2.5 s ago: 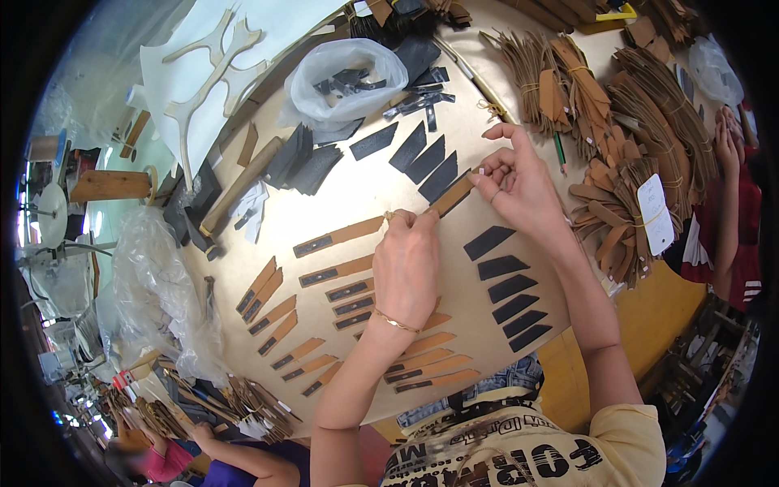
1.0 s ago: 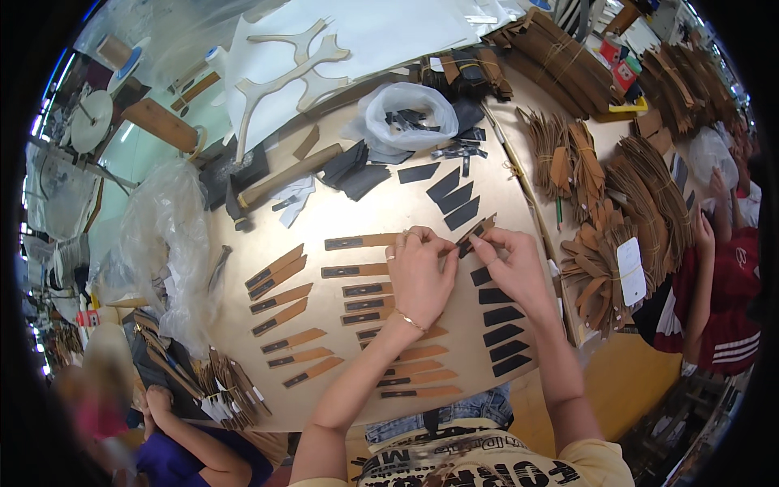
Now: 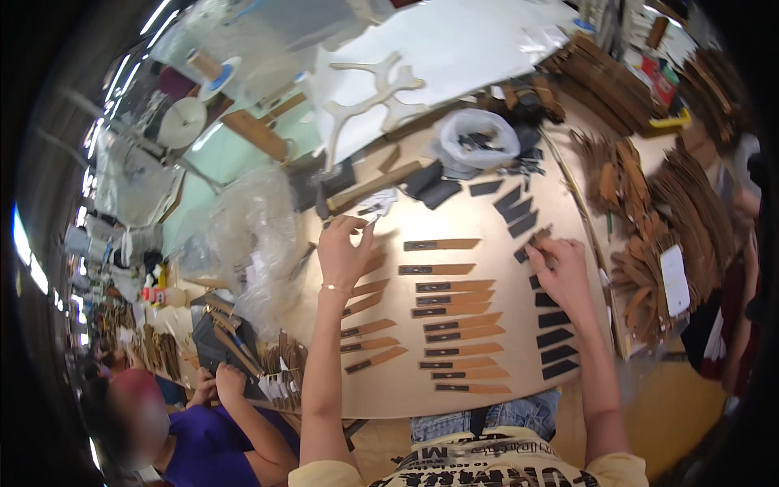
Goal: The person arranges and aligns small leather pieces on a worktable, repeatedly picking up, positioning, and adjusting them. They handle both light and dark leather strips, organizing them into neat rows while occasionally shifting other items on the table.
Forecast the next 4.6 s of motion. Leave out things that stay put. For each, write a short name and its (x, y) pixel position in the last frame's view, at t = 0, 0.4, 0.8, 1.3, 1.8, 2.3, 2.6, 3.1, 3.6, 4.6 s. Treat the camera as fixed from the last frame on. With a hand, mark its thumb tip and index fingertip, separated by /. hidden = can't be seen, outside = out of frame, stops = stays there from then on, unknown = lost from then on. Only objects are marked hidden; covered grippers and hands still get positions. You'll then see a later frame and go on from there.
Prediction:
tan leather strip: (539, 237) (537, 235) (539, 235) (528, 245) (529, 242) (534, 277) (407, 345) (312, 358) (311, 357) (320, 369)
small white label: (370, 218) (520, 261) (516, 262) (514, 255) (519, 261) (442, 336) (398, 371) hidden hidden (327, 377)
left hand: (374, 229)/(369, 229) (499, 267)/(512, 259) (496, 266)/(508, 258) (493, 274)/(505, 261) (497, 268)/(507, 251) (517, 292)/(512, 276) (403, 353)/(403, 343) (312, 362)/(304, 360) (314, 356)/(305, 353) (378, 371)/(375, 363)
right hand: (532, 249)/(537, 253) (530, 244)/(532, 246) (531, 244)/(532, 247) (528, 284)/(518, 264) (546, 232)/(552, 205) (545, 275)/(549, 240) (501, 321)/(504, 285) (502, 327)/(496, 306) (575, 424)/(581, 398) unknown

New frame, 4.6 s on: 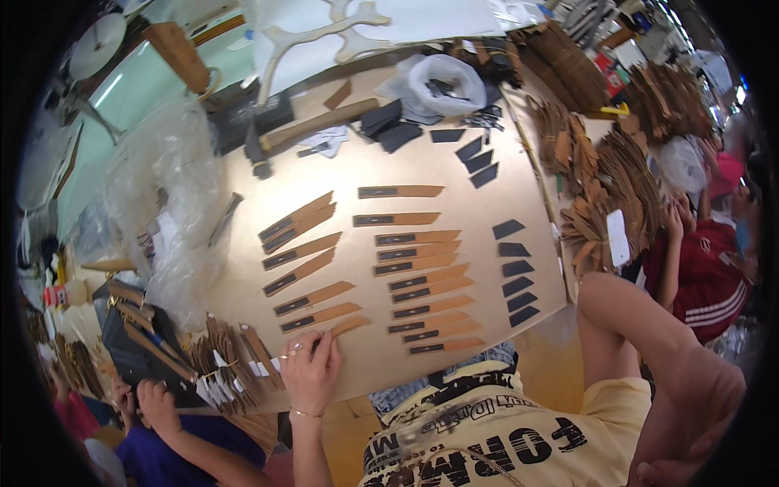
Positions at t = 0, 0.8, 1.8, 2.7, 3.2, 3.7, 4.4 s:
tan leather strip: (337, 330) (494, 268) (479, 220) (485, 194) stops
left hand: (331, 345)/(327, 337) (477, 280)/(479, 278) (481, 227)/(477, 218) (454, 221)/(470, 199) (450, 224)/(470, 199) (452, 226)/(467, 199) (451, 233)/(463, 201)
right hand: outside (527, 204)/(520, 181) (500, 215)/(493, 188) (489, 193)/(492, 169) (488, 191)/(493, 169) (499, 186)/(504, 159) (502, 183)/(512, 155)

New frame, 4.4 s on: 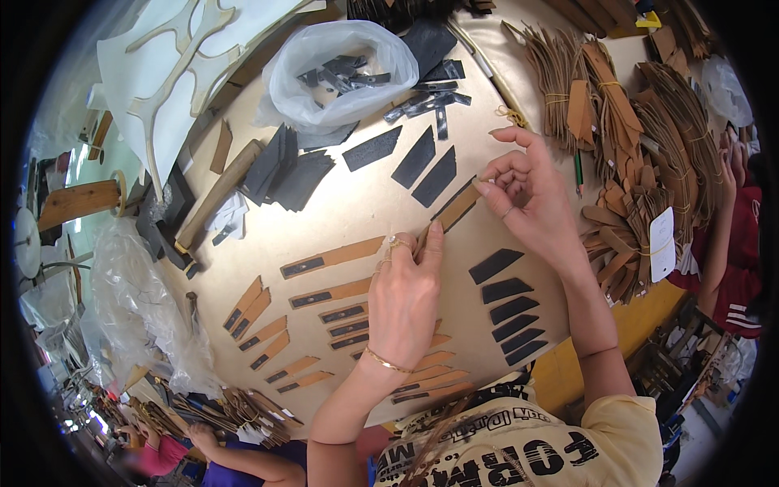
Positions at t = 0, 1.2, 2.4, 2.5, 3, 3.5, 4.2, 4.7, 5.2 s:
tan leather strip: (454, 209) (463, 197) (463, 177) (463, 178) (462, 179) (456, 184) stops
small white label: hidden hidden hidden hidden hidden hidden hidden (249, 232) (246, 190)
left hand: (418, 274)/(429, 225) (436, 238)/(431, 216) (241, 292)/(231, 277) (206, 309)/(197, 298) (240, 264)/(230, 256) (242, 215)/(236, 209) (250, 232)/(247, 229) (250, 252)/(239, 246) (248, 209)/(236, 193)
right hand: (485, 186)/(494, 137) (450, 235)/(444, 196) (470, 185)/(468, 145) (469, 184)/(468, 142) (467, 183)/(470, 133) (461, 189)/(467, 133) stops

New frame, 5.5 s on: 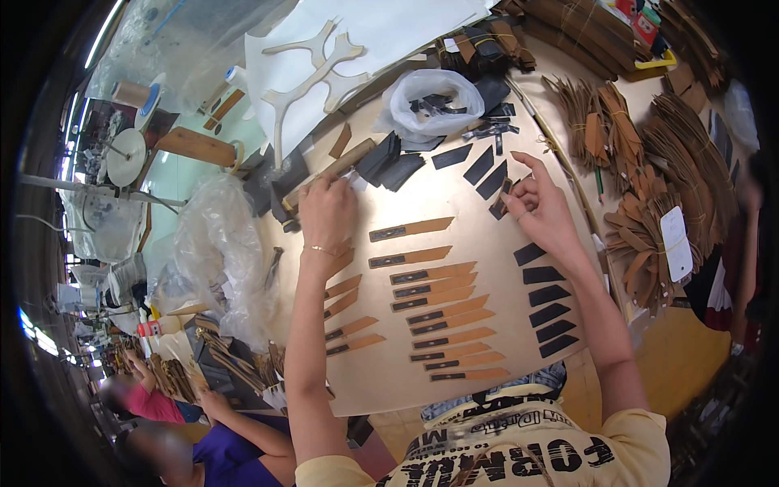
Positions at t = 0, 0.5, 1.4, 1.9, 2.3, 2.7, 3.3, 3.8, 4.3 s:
tan leather strip: (505, 190) (503, 195) (508, 199) (510, 200) (467, 267) (314, 368) (318, 382) stops
black angled leather piece: (492, 180) (492, 180) (492, 180) (492, 180) (492, 180) (492, 180) (492, 180) (492, 180) (503, 197)
small white label: (402, 191) (495, 218) (482, 205) (411, 290) (363, 342) (328, 378) stops
left hand: (346, 186)/(345, 180) (475, 225)/(482, 211) (456, 219)/(471, 198) (483, 221)/(491, 192) (463, 276)/(464, 263) (322, 380)/(311, 375) (324, 286)/(321, 275) (329, 257)/(329, 248) (328, 260)/(327, 249)
right hand: (508, 197)/(514, 158) (506, 195)/(514, 157) (499, 242)/(484, 207) (522, 190)/(524, 171) (495, 259)/(489, 231) (473, 250)/(470, 230) (438, 243)/(435, 226) (500, 252)/(499, 234) (498, 243)/(499, 209)

